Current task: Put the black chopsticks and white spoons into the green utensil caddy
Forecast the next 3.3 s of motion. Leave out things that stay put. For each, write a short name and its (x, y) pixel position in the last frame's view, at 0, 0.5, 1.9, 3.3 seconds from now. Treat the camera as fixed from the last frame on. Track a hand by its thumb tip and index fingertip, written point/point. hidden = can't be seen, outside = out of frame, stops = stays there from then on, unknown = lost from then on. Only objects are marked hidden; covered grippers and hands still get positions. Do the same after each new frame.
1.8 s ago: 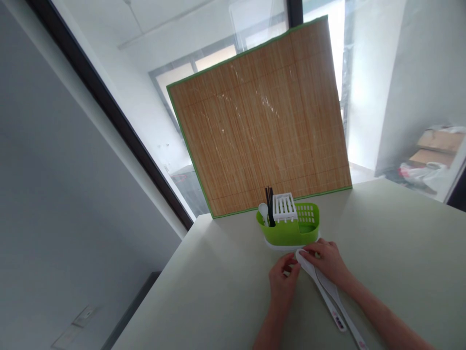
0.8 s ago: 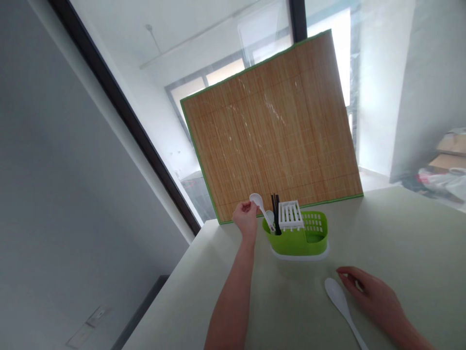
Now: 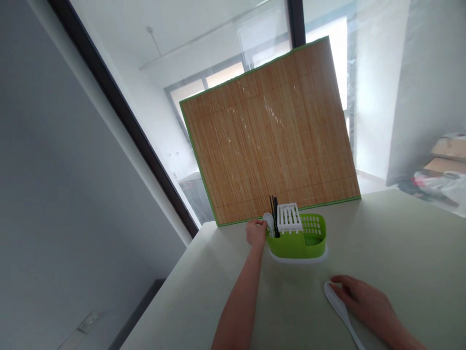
white plastic spoon: (344, 314) (338, 307) (268, 220) hidden
left hand: (264, 222)/(263, 225) (279, 264)/(280, 262) (261, 212)/(261, 214) (266, 261)/(265, 258)
right hand: (335, 285)/(332, 283) (327, 272)/(328, 280) (323, 272)/(319, 265) (281, 229)/(290, 214)

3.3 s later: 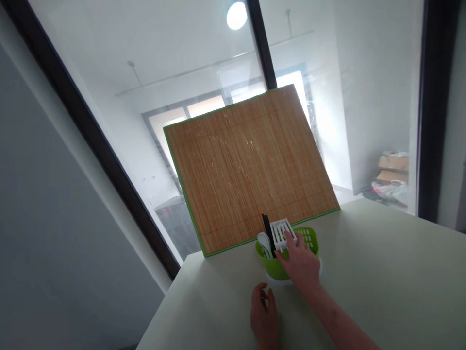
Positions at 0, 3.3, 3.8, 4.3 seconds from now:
green utensil caddy: (288, 256) (356, 209) (355, 210) (351, 214)
right hand: (280, 249)/(286, 231) (353, 205)/(368, 193) (354, 196)/(366, 185) (350, 199)/(361, 189)

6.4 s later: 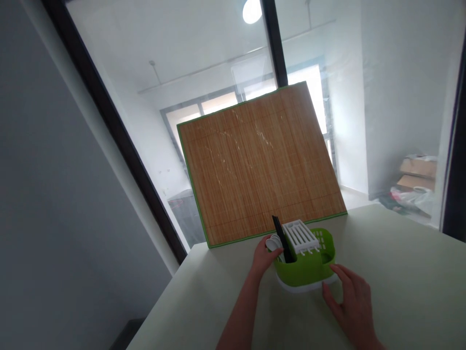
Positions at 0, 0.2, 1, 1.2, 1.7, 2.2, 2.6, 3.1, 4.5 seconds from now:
bunch of black chopsticks: (283, 240) (283, 240) (283, 240) (283, 240) (283, 240) (283, 240) (283, 240) (283, 240) (258, 214)
bunch of white plastic spoons: (275, 246) (276, 243) (276, 245) (274, 244) (240, 252) outside outside outside outside
left hand: (280, 249)/(273, 239) (283, 244)/(279, 242) (279, 238)/(274, 240) (277, 235)/(272, 236) (241, 227)/(238, 224) (187, 324)/(191, 309) (192, 320)/(193, 306) (203, 288)/(195, 278) (244, 193)/(249, 199)
right hand: (326, 287)/(332, 269) (326, 283)/(332, 265) (323, 280)/(320, 261) (324, 282)/(321, 263) (317, 307)/(307, 294) (307, 322)/(298, 313) (308, 323)/(299, 317) (308, 324)/(298, 322) (310, 322)/(300, 322)

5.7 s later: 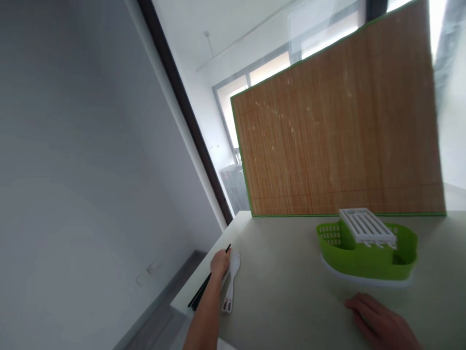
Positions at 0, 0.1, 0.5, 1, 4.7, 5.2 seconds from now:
left hand: (230, 250)/(227, 256) (231, 250)/(227, 256) (229, 253)/(226, 254) (226, 252)/(225, 253) (225, 266)/(217, 258) (213, 280)/(208, 277)

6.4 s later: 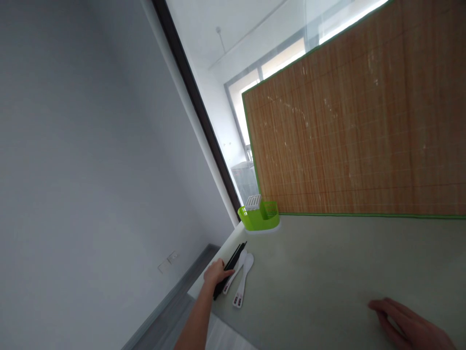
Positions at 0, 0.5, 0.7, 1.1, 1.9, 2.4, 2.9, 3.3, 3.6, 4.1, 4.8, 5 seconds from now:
bunch of black chopsticks: (228, 270) (225, 271) (224, 271) (225, 269) (223, 266) (222, 262) (222, 258) (271, 261) (386, 305) (428, 332) (409, 340) (411, 340)
left hand: (232, 271)/(223, 267) (227, 272)/(224, 271) (228, 274)/(225, 271) (226, 274)/(225, 264) (223, 266)/(224, 264) unknown
right hand: (380, 318)/(371, 308) (380, 317)/(370, 308) (379, 316)/(370, 308) (380, 315)/(370, 307) (381, 315)/(370, 307) (383, 312)/(367, 306) (384, 313)/(369, 307) (383, 299)/(374, 294) (389, 296)/(389, 286) (407, 307)/(407, 298) (397, 305)/(393, 290) (391, 308)/(382, 296)

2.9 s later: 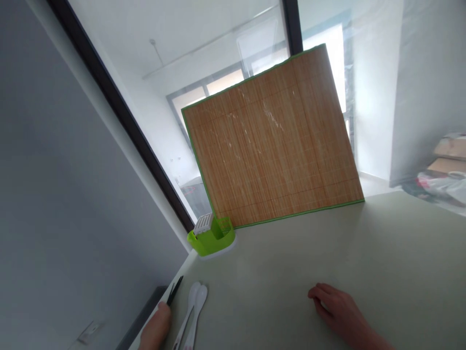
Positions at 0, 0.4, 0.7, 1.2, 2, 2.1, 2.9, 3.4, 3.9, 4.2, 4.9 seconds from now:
green utensil caddy: (213, 238) (213, 238) (213, 238) (213, 238) (213, 238) (213, 238) (213, 238) (213, 238) (213, 238) (213, 237) (226, 235)
bunch of black chopsticks: (167, 307) (226, 289) (321, 291) (347, 301) (338, 315) (339, 315) (343, 321) (341, 317) (334, 306) stops
bunch of white plastic spoons: (191, 315) (191, 315) (191, 315) (191, 315) (192, 322) (192, 320) (295, 322) (320, 331) (318, 321) stops
left hand: (161, 313)/(167, 317) (226, 282)/(228, 272) (316, 302)/(312, 287) unknown
right hand: (319, 301)/(310, 300) (316, 289)/(311, 286) (320, 283)/(320, 274) (333, 286)/(333, 278) (326, 289)/(324, 275) (323, 293)/(318, 284) (325, 295)/(326, 301) (332, 291)/(324, 289) (336, 289)/(327, 284) (335, 282)/(328, 278) (325, 284)/(317, 282)

